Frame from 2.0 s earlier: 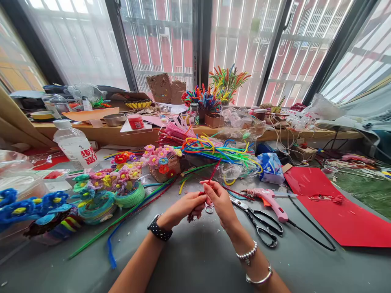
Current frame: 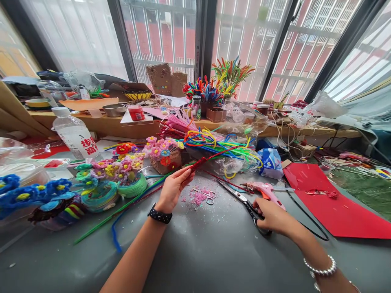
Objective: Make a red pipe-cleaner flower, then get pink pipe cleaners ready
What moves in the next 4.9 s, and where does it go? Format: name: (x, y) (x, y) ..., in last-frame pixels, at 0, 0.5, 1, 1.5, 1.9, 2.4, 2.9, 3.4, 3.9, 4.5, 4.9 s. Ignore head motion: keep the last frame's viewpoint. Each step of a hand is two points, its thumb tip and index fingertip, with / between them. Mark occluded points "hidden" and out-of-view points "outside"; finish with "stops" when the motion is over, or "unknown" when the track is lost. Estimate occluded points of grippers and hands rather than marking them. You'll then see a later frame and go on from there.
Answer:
red pipe-cleaner bundle: (199, 164) (196, 162) (198, 162) (195, 163) (203, 168) (207, 170) (205, 168) (210, 171) stops
large black-handled scissors: (251, 208) (253, 219) (256, 214) (228, 217) (220, 208) (214, 204) (209, 201) (209, 201) (209, 199) (211, 201) (212, 202)
left hand: (191, 172)/(191, 168) (189, 170)/(189, 166) (189, 171)/(189, 166) (189, 171)/(188, 169) (196, 173)/(193, 175) (198, 174)/(195, 177) (195, 172)/(192, 177) (199, 173)/(196, 179) (198, 172)/(195, 178) (197, 174)/(197, 183) (198, 174)/(196, 173)
right hand: (261, 222)/(256, 213) (257, 227)/(256, 229) (260, 229)/(255, 225) (243, 246)/(231, 230) (234, 237)/(222, 223) (223, 229)/(218, 222) (213, 219)/(212, 224) (222, 216)/(213, 223) (214, 213)/(212, 224) (213, 218)/(214, 224) (213, 218)/(216, 224)

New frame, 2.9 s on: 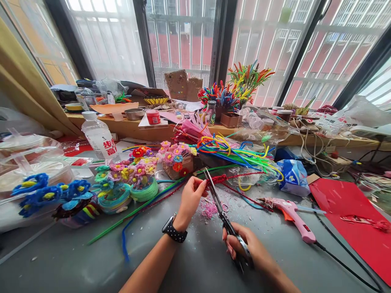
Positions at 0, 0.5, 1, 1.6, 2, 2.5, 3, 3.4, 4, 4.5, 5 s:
red pipe-cleaner bundle: (220, 178) (225, 182) (224, 180) (224, 180) (224, 180) (226, 182) (226, 181) (226, 181) (226, 181) (227, 183) (230, 196)
large black-handled scissors: (224, 219) (225, 219) (225, 217) (226, 219) (228, 220) (227, 222) (228, 221) (228, 220) (229, 223) (230, 224) (251, 216)
left hand: (208, 181)/(204, 185) (213, 183)/(209, 189) (211, 182)/(208, 188) (210, 183)/(210, 192) (211, 184)/(209, 181) (213, 184)/(210, 187) (212, 184)/(211, 187) (211, 184)/(210, 194) (212, 184)/(210, 195) (215, 186)/(212, 197) (209, 184)/(205, 194)
right hand: (228, 239)/(225, 242) (239, 239)/(227, 242) (229, 233)/(225, 243) (227, 238)/(227, 244) (227, 238)/(230, 244) (231, 242)/(222, 239) (227, 242)/(225, 243) (226, 243)/(226, 245) (226, 249)/(227, 246) (223, 244)/(231, 248) (244, 228)/(246, 234)

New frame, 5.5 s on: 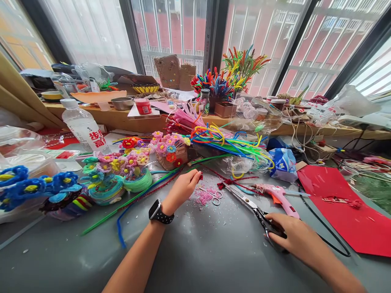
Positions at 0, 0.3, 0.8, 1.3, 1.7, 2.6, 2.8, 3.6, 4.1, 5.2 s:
left hand: (201, 173)/(196, 182) (212, 181)/(206, 191) (216, 182)/(212, 197) (213, 180)/(210, 191) (214, 181)/(210, 192) (214, 184)/(210, 193) (214, 184)/(209, 193) (216, 184)/(212, 197) (208, 180)/(207, 185) (210, 179)/(208, 188)
right hand: (270, 231)/(266, 222) (222, 200)/(223, 182) (216, 189)/(214, 187) (293, 159)/(294, 156) (290, 159)/(291, 154) (259, 160)/(259, 158) (259, 161)/(259, 160) (297, 163)/(295, 164) (239, 180)/(237, 181) (238, 184)/(236, 181)

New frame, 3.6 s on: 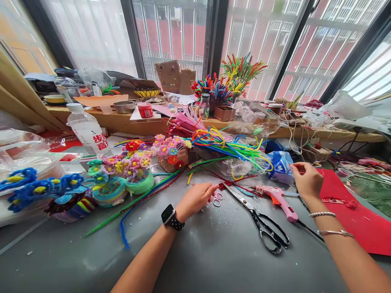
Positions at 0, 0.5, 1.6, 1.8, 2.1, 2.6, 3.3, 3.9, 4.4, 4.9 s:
red pipe-cleaner bundle: (224, 186) (224, 186) (227, 184) (227, 184) (226, 183) (228, 169) (214, 189) (215, 189) (216, 191) (205, 178)
left hand: (217, 186)/(214, 199) (209, 182)/(208, 186) (211, 180)/(210, 189) (210, 179)/(209, 188) (210, 178)/(209, 187) (212, 181)/(210, 185) (216, 183)/(213, 193) (217, 181)/(217, 188) (219, 188)/(220, 192) (203, 172)/(204, 173)
right hand: (294, 165)/(293, 166) (239, 182)/(237, 182) (238, 186)/(236, 183) (236, 183)/(235, 182) (234, 184)/(232, 183) (236, 173)/(233, 172) (213, 189)/(214, 193) (215, 190)/(219, 195) (225, 183)/(227, 187) (216, 191)/(219, 199)

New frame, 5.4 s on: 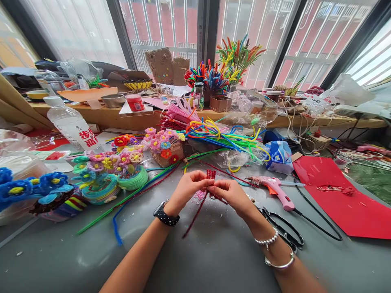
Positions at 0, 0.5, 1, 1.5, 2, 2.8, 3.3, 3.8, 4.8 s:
red pipe-cleaner bundle: (209, 186) (220, 178) (218, 179) (223, 175) (212, 183) (215, 182) (212, 189) stops
left hand: (214, 182)/(210, 184) (212, 178)/(210, 182) (213, 177)/(211, 180) (219, 186)/(218, 189) (214, 178)/(209, 183) (211, 175)/(213, 173) (217, 184)/(216, 189) (222, 191)/(219, 193) (219, 183)/(218, 186)
right hand: (208, 188)/(207, 193) (217, 177)/(216, 182) (216, 181)/(216, 186) (223, 174)/(223, 179) (213, 185)/(217, 191) (215, 181)/(218, 188) (216, 182)/(217, 185) (217, 183)/(218, 186) (221, 176)/(224, 182)

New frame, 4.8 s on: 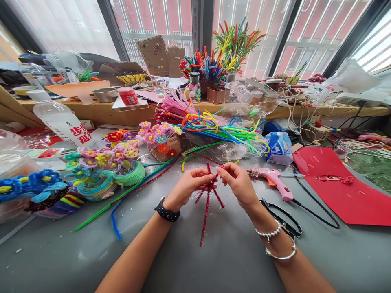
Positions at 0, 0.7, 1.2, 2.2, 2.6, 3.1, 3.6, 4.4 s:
red pipe-cleaner bundle: (210, 184) (205, 173) (210, 179) (213, 177) (209, 188) (215, 180) (214, 178) (212, 184)
left hand: (215, 177)/(215, 179) (205, 166)/(204, 167) (212, 174)/(211, 179) (209, 171)/(211, 168) (207, 172)/(207, 174) (210, 172)/(212, 175) (212, 174)/(210, 178) (213, 177)/(212, 180)
right hand: (218, 169)/(221, 175) (222, 165)/(221, 169) (210, 180)/(210, 185) (215, 173)/(218, 175) (207, 189)/(212, 192) (214, 177)/(215, 181) (214, 178)/(214, 180) (211, 188)/(214, 191)

